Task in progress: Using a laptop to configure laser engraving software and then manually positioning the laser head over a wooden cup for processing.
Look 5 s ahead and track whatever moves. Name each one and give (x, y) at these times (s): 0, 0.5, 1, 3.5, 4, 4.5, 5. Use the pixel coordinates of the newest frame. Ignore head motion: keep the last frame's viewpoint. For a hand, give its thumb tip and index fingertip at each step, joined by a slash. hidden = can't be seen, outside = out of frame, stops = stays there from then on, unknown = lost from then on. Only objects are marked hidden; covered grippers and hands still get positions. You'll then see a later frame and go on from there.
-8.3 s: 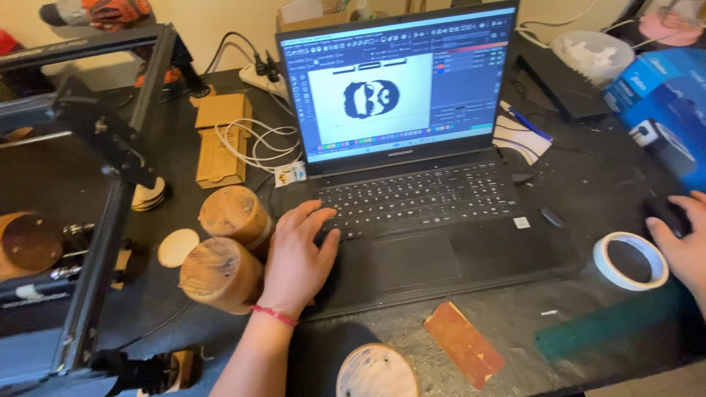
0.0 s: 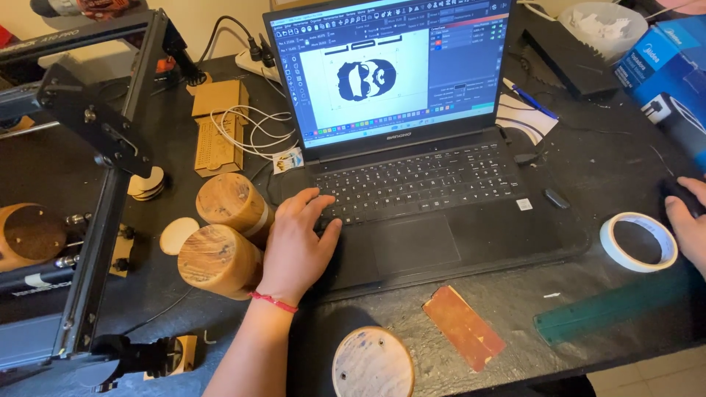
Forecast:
left hand: (336, 222)/(332, 200) (336, 222)/(332, 200) (358, 227)/(351, 197) (459, 194)/(453, 156) unknown

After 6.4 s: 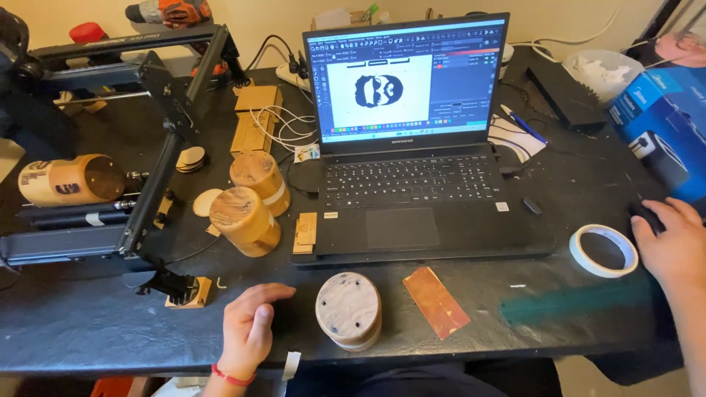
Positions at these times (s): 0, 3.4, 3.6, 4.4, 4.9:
left hand: (263, 303)/(291, 296) (273, 277)/(284, 263) (272, 289)/(283, 278) (281, 291)/(292, 280) (282, 289)/(292, 279)

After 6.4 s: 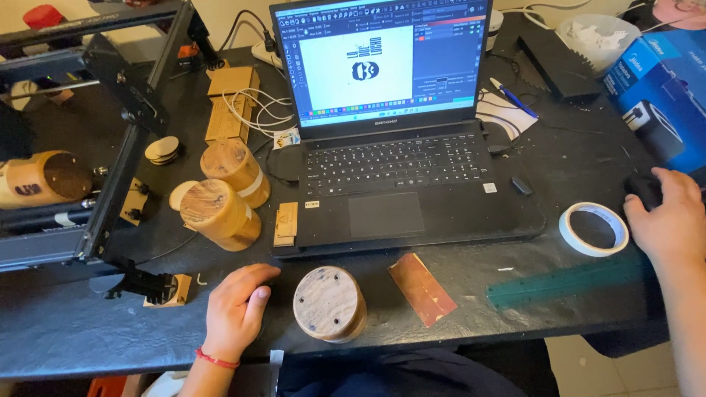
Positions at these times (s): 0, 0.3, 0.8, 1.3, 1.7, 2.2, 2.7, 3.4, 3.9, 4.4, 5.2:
left hand: (264, 284)/(277, 273) (264, 286)/(277, 274) (264, 286)/(278, 275) (264, 286)/(278, 275) (256, 281)/(273, 271) (269, 261)/(280, 247) (322, 222)/(317, 186) (374, 205)/(363, 162) (374, 201)/(361, 158) (304, 228)/(297, 195) (256, 260)/(276, 235)
right hand: (634, 195)/(658, 168) (633, 194)/(645, 175) (633, 194)/(645, 175) (637, 194)/(648, 177) (637, 196)/(648, 179) (635, 195)/(649, 177) (631, 195)/(641, 177) stops

